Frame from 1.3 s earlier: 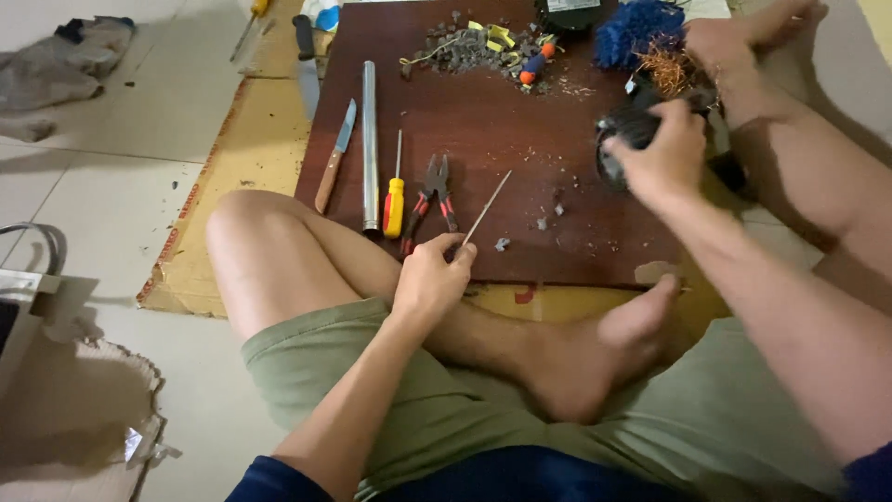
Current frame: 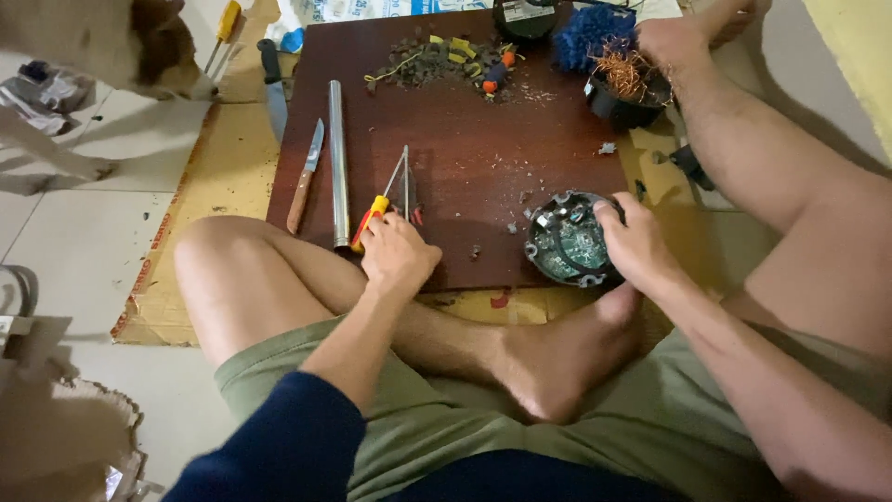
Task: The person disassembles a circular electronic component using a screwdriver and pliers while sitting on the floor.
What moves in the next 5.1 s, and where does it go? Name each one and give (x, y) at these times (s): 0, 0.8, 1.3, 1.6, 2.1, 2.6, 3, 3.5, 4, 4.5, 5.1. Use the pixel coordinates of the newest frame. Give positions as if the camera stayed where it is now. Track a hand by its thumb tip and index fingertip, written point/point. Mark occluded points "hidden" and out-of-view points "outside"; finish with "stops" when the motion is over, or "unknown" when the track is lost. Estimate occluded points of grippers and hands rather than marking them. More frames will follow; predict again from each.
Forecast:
purple-handled screwdriver: (407, 202) (421, 189) (403, 243) stops
red and black pliers: (410, 209) (413, 193) (303, 131) (398, 163) (477, 218) (498, 240) (489, 273) (447, 252) (477, 233) (502, 270) (513, 304)
round black electronic component with green circuit board: (573, 240) (572, 238) (573, 239) (569, 238) (555, 237) (547, 241) (542, 238) (537, 245) (544, 249) (546, 234) (538, 243)
left hand: (423, 246)/(392, 225) (410, 226)/(409, 220) (327, 176)/(289, 132) (382, 204)/(374, 166) (475, 222)/(462, 203) (486, 253)/(479, 243) (517, 271)/(515, 275) (466, 238)/(462, 237) (500, 240)/(486, 233) (530, 266)/(535, 270) (546, 288)/(545, 295)
right hand: (599, 204)/(602, 205) (595, 204)/(598, 203) (597, 204)/(600, 206) (606, 199)/(592, 198) (565, 190)/(555, 190) (551, 191)/(539, 187) (557, 197)/(544, 187) (571, 207)/(560, 202) (572, 212)/(566, 208) (569, 219)/(568, 201) (576, 216)/(572, 206)

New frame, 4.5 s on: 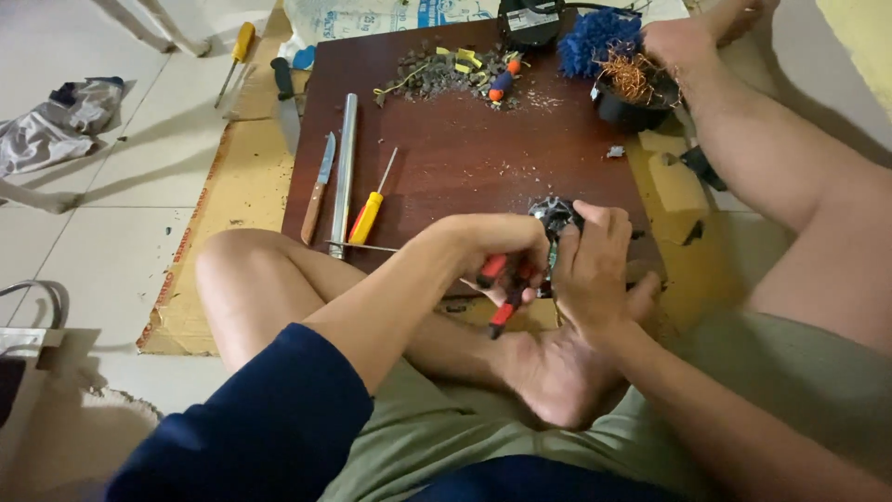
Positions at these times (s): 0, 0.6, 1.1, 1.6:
red and black pliers: (510, 279) (522, 312) (540, 291) (500, 301)
round black electronic component with green circuit board: (553, 243) (547, 251) (547, 249) (554, 217)
left hand: (538, 275)/(543, 278) (555, 296)/(554, 303) (554, 285)/(572, 279) (514, 300)/(529, 306)
right hand: (576, 227)/(575, 209) (584, 224)/(580, 214) (595, 223)/(588, 225) (557, 199)/(566, 177)

